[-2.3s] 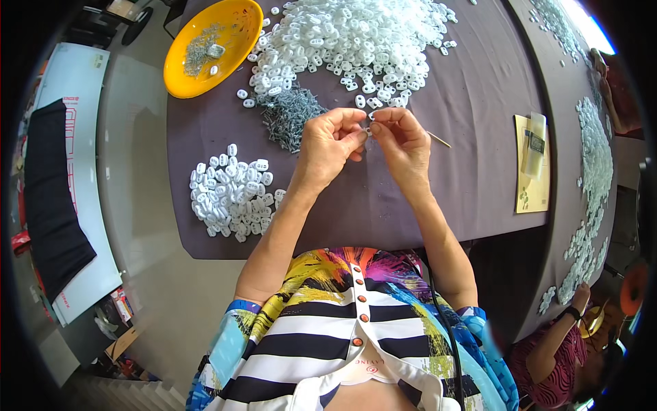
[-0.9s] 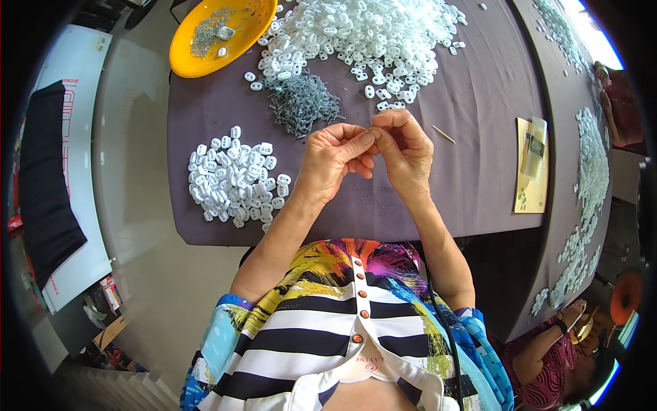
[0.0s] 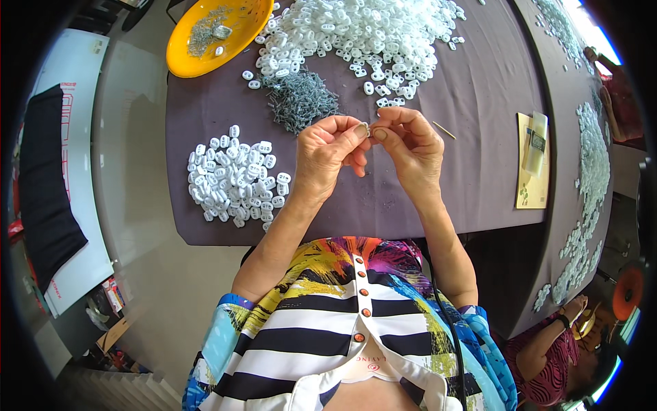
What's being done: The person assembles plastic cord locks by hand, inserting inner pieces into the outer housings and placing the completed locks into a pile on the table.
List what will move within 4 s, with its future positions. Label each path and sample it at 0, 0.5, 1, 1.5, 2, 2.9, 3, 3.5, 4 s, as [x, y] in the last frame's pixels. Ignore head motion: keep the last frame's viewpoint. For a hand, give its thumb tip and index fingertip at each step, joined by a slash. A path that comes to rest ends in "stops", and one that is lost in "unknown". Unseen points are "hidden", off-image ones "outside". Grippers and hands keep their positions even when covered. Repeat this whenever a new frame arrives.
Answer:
white oval cord lock housing: hidden hidden hidden hidden [363, 89] [374, 124] stops
small white inner piece: [366, 129] [367, 129] [367, 135] [351, 125] [343, 122] [356, 126] [356, 129] stops
thin gray pin: [371, 133] [371, 132] [370, 139] [358, 128] [347, 119] [360, 123] [361, 126] stops
left hand: [363, 126]/[364, 128] [365, 127]/[366, 129] [368, 133]/[370, 136] [349, 123]/[352, 123] [338, 119]/[341, 122] [349, 124]/[353, 125] [351, 125]/[354, 127] [356, 129]/[355, 130] [358, 129]/[356, 133]
right hand: [379, 131]/[380, 112] [379, 131]/[381, 113] [378, 136]/[382, 123] [374, 119]/[372, 110] [370, 91]/[374, 85] [375, 131]/[369, 118] stops

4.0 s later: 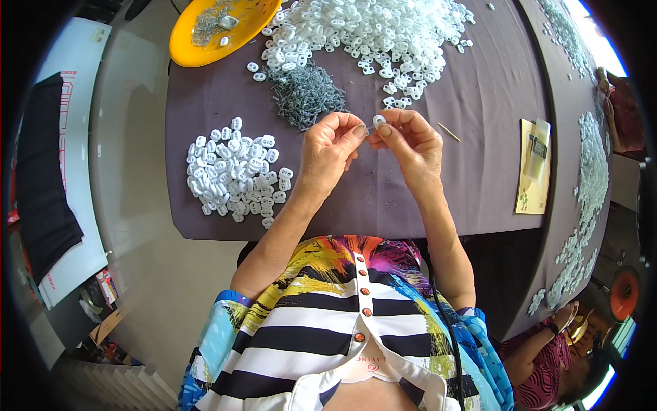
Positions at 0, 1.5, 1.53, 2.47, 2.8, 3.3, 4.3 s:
white oval cord lock housing: [379, 121] [374, 125] [374, 125] [375, 129] [374, 133] [374, 131] [367, 129]
right hand: [384, 126]/[380, 115] [379, 130]/[377, 119] [379, 130]/[377, 119] [374, 141]/[373, 116] [372, 144]/[369, 121] [371, 140]/[368, 119] [367, 138]/[362, 118]

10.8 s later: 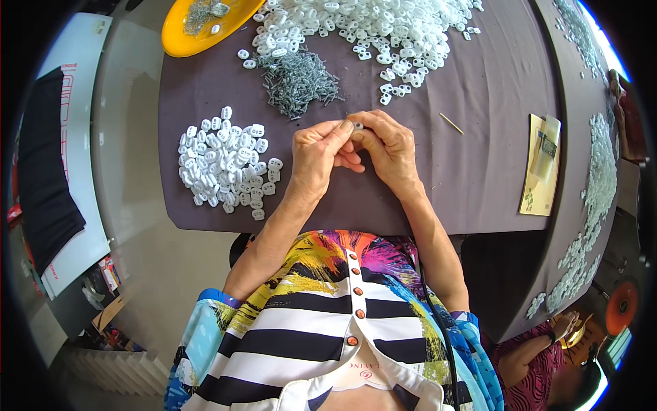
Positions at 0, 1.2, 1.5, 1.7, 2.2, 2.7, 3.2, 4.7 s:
white oval cord lock housing: [357, 126] [290, 167] stops
small white inner piece: hidden hidden hidden hidden hidden hidden [360, 113] [362, 131]
thin gray pin: hidden hidden hidden hidden hidden hidden [360, 119] [364, 134]
left hand: [348, 121]/[358, 128] [291, 158]/[287, 165] [292, 150]/[285, 153] [315, 127]/[309, 128] [358, 54]/[357, 48] [360, 49]/[359, 46] [358, 108]/[363, 103] [359, 124]/[357, 110]
right hand: [360, 130]/[354, 118] [358, 110]/[353, 105] [346, 102]/[349, 99] [352, 104]/[355, 100] [372, 110]/[376, 106] [372, 110]/[376, 106] [371, 108]/[369, 108] [369, 124]/[368, 112]

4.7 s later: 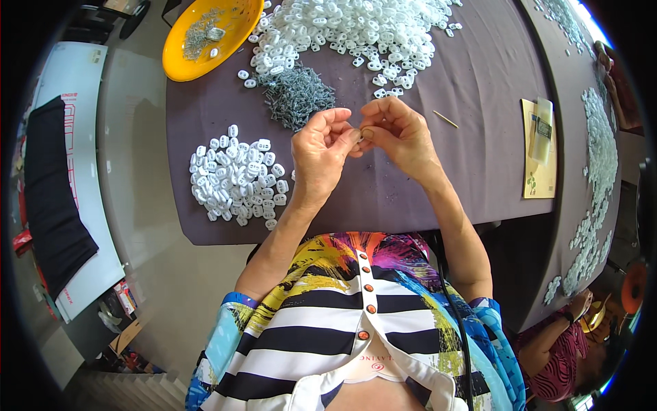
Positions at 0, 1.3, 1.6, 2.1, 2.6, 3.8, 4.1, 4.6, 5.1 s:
small white inner piece: [360, 137] [366, 127] [366, 122] [363, 123] [368, 122] [378, 128] [379, 131] stops
thin gray pin: [362, 139] [368, 123] [367, 118] [365, 120] [369, 117] [380, 122] [379, 125] stops
left hand: [357, 130]/[354, 118] [364, 127]/[366, 121] [361, 123]/[362, 116] [362, 125]/[363, 116] [366, 122]/[366, 114] [378, 132]/[377, 119] stops

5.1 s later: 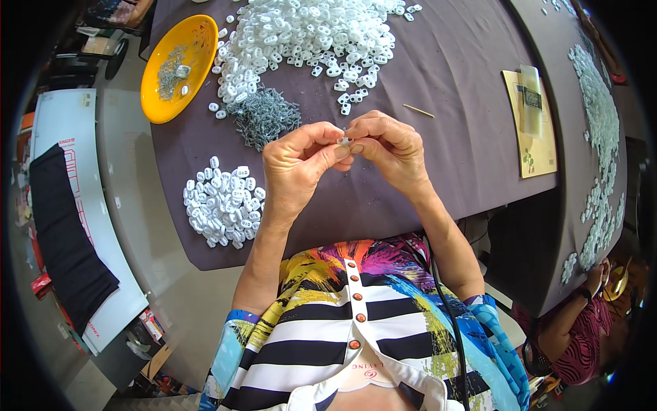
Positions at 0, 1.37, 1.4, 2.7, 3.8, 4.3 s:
small white inner piece: [344, 141] [340, 137] [340, 137] [326, 154] [318, 136] [315, 137]
thin gray pin: [345, 135] hidden hidden hidden [318, 130] [314, 131]
left hand: [341, 144]/[340, 132] [340, 141]/[338, 128] [340, 142]/[338, 129] [324, 151]/[324, 146] [313, 137]/[314, 129] [308, 135]/[311, 132]
right hand: [353, 145]/[351, 137] [351, 143]/[348, 136] [351, 143]/[347, 136] [331, 147]/[330, 150] [354, 70]/[352, 64] [339, 71]/[339, 65]

